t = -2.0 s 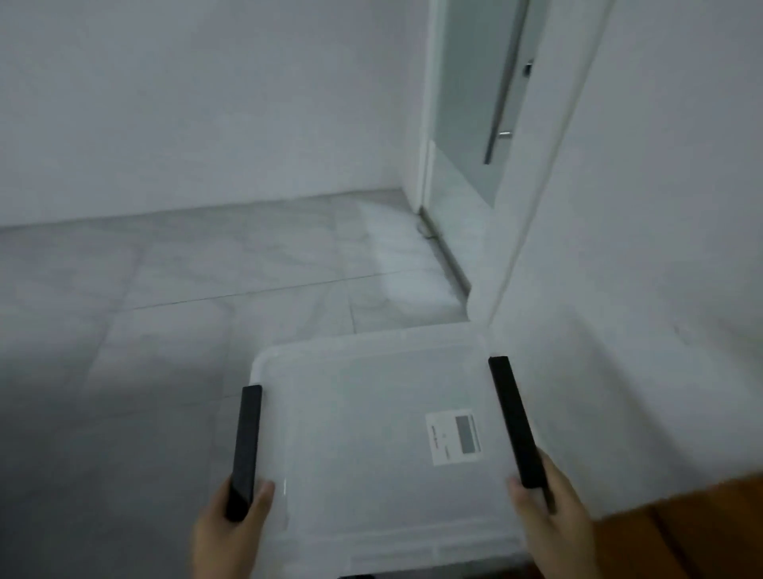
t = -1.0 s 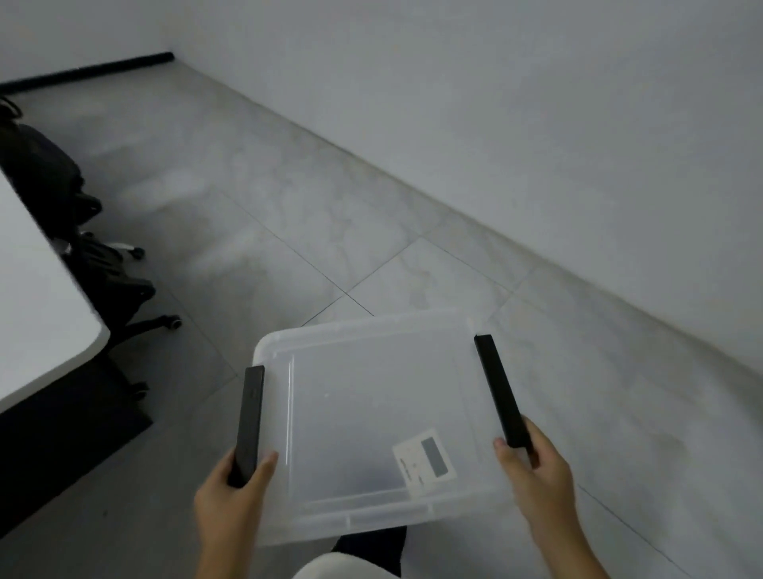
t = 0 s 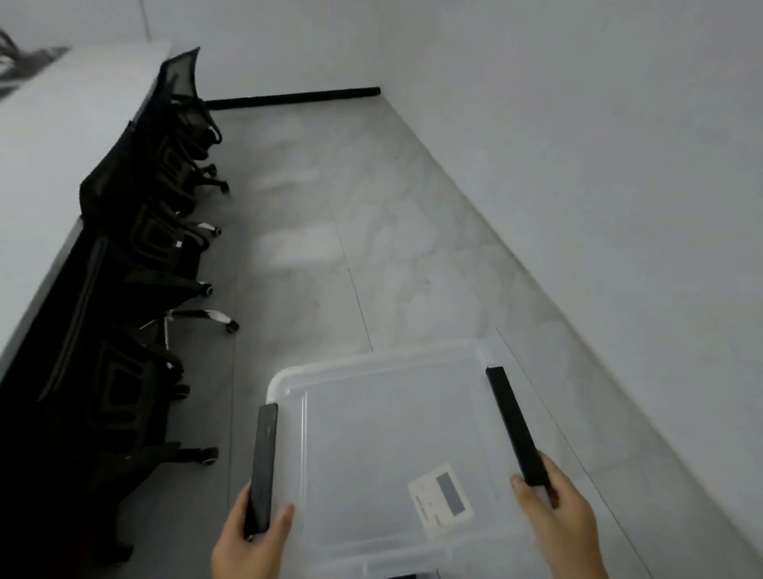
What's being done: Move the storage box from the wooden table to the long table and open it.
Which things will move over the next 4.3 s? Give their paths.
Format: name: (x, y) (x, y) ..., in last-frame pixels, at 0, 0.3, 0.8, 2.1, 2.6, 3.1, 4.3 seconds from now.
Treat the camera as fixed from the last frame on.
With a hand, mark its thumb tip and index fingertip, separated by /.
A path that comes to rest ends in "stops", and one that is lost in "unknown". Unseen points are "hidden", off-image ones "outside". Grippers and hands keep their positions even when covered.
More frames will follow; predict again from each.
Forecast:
clear plastic storage box with black latches: (393, 472) (358, 313) (334, 193) (274, 91) (245, 56) (196, 33) (135, 46)
clear plastic box lid: (393, 460) (352, 275) (327, 155) (267, 63) (237, 31) (190, 3) (125, 14)
small white digital hygrometer: (441, 499) (388, 322) (353, 195) (287, 89) (254, 54) (207, 30) (144, 30)
left hand: (296, 506)/(267, 480) (290, 303)/(268, 294) (291, 174)/(275, 174) unknown
right hand: (509, 481)/(521, 450) (426, 289)/(437, 280) (376, 167)/(384, 164) (261, 81)/(262, 78) (262, 36)/(265, 36) (210, 11)/(209, 11) (127, 21)/(129, 24)

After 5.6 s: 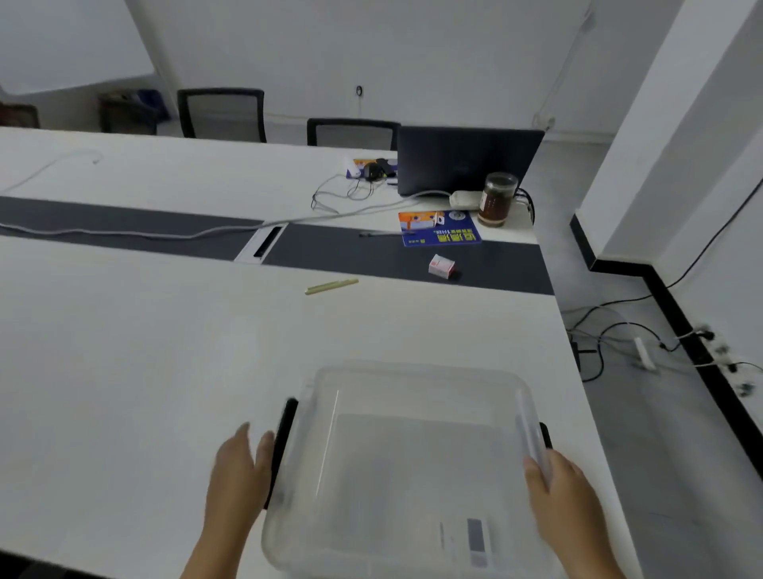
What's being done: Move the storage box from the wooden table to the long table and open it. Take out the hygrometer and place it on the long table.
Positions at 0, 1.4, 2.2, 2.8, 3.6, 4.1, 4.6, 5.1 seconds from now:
clear plastic box lid: (411, 466) (124, 429) (167, 392) stops
small white digital hygrometer: (465, 540) hidden (455, 548) (408, 426) (418, 414) (418, 392) (426, 357) (451, 304)
left hand: (265, 441)/(258, 434) (83, 488)/(42, 491) (326, 433)/(299, 387) (358, 417)/(348, 378) (415, 437)/(411, 394) (410, 433)/(416, 379) (407, 391)/(416, 362) (394, 355)/(387, 356)
right hand: (529, 465)/(541, 459) (200, 396)/(218, 374) (422, 539)/(448, 494) (411, 449)/(415, 391) (433, 482)/(419, 426) (448, 468)/(424, 415) (440, 364)/(425, 376) (467, 320)/(469, 308)

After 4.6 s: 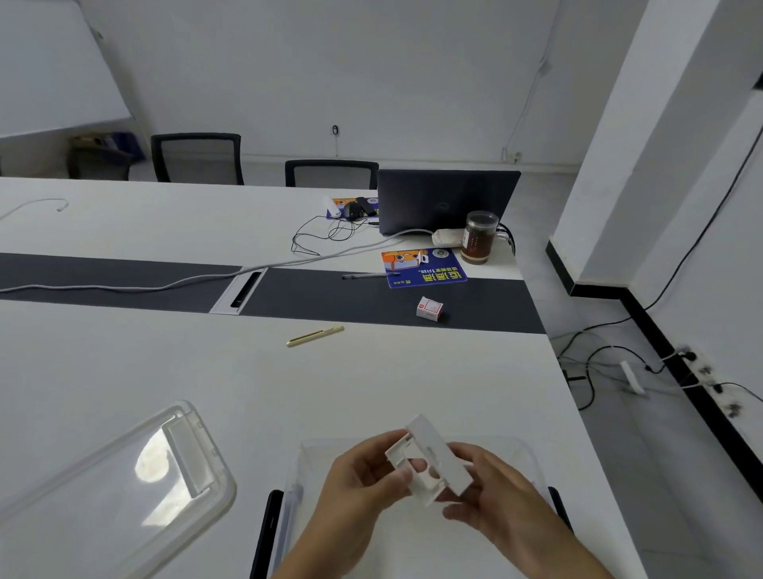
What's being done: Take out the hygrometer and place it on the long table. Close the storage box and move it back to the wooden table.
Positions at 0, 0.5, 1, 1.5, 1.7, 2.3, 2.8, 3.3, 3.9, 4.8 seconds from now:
clear plastic box lid: (101, 507) (101, 507) (101, 507) (101, 507) (101, 507) (101, 507) (101, 507) (65, 538) (99, 475) outside
small white digital hygrometer: (432, 457) (449, 374) (419, 368) (411, 364) (411, 363) (406, 361) (397, 346) stops
left hand: (409, 489)/(417, 450) (388, 430)/(379, 428) (360, 450)/(365, 447) (360, 447)/(367, 446) (362, 448)/(367, 447) (364, 442)/(368, 427) (347, 417)/(349, 404) outside (11, 566)/outside outside
right hand: (446, 456)/(426, 462) (464, 380)/(465, 364) (424, 362)/(426, 353) (411, 363)/(422, 355) (408, 360)/(423, 356) (407, 361)/(413, 351) (382, 354)/(393, 336) (172, 480)/(199, 457) (210, 409)/(237, 383) outside

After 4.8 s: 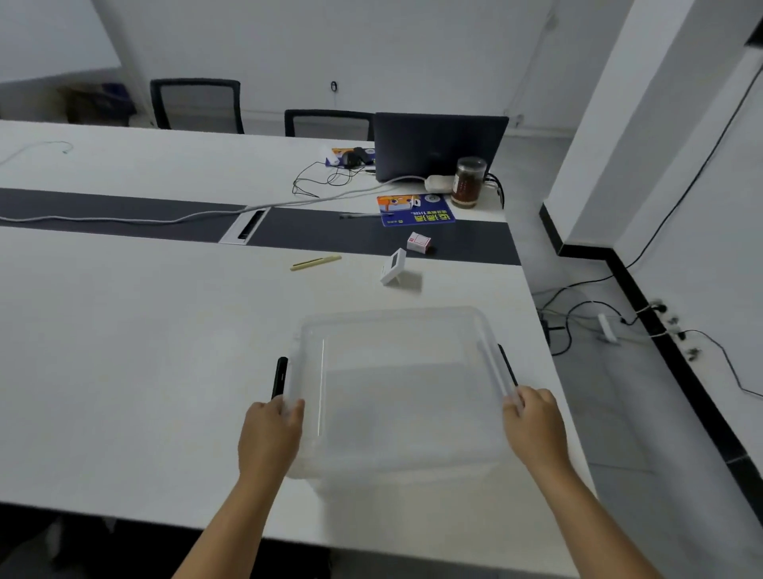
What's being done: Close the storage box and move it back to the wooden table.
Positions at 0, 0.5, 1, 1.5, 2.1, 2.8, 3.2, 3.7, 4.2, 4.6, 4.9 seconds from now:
clear plastic storage box with black latches: (399, 412) (399, 412) (399, 412) (392, 418) (385, 419) (394, 412) (394, 479) outside outside outside outside
clear plastic box lid: (399, 392) (397, 394) (396, 400) (391, 401) (385, 401) (390, 394) (391, 467) outside outside hidden hidden
left hand: (295, 399)/(285, 430) (285, 394)/(270, 418) (289, 400)/(264, 389) (292, 399)/(281, 403) (301, 395)/(279, 395) (315, 388)/(301, 362) (299, 554)/(238, 512) outside unknown
right hand: (509, 397)/(508, 415) (502, 413)/(508, 431) (489, 419)/(532, 409) (480, 412)/(507, 418) (477, 409)/(503, 403) (470, 409)/(493, 377) (491, 448)/(486, 390) outside outside outside unknown

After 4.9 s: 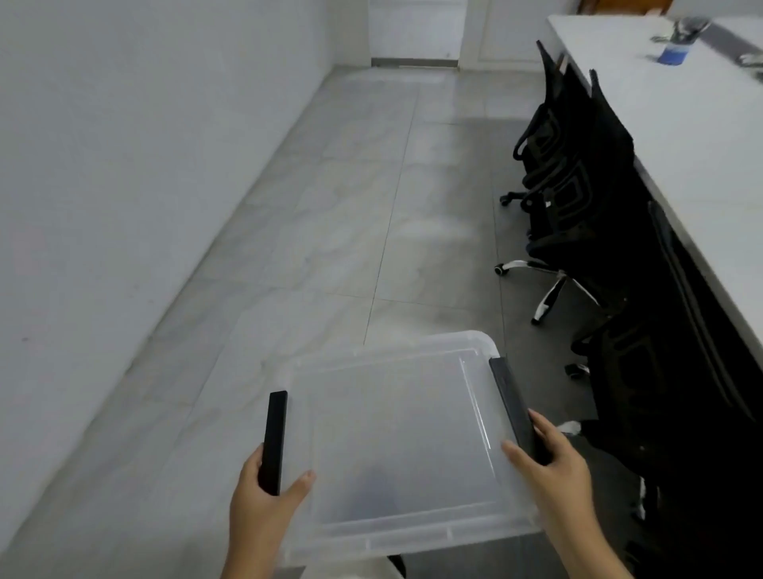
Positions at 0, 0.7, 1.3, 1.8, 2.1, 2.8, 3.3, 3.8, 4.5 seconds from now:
clear plastic storage box with black latches: (396, 454) (446, 160) (459, 75) (477, 38) (485, 33) (525, 9) outside outside outside
clear plastic box lid: (396, 444) (447, 155) (460, 72) (478, 35) (485, 31) (526, 7) outside outside outside
left hand: (314, 471)/(272, 436) (408, 145)/(391, 136) (430, 63)/(420, 59) (457, 27)/(452, 17) (466, 23)/(459, 21) outside outside outside outside
right hand: (502, 445)/(519, 407) (499, 148)/(512, 141) (494, 64)/(505, 62) (507, 30)/(515, 29) (510, 22)/(518, 23) outside/(554, 3) outside outside outside

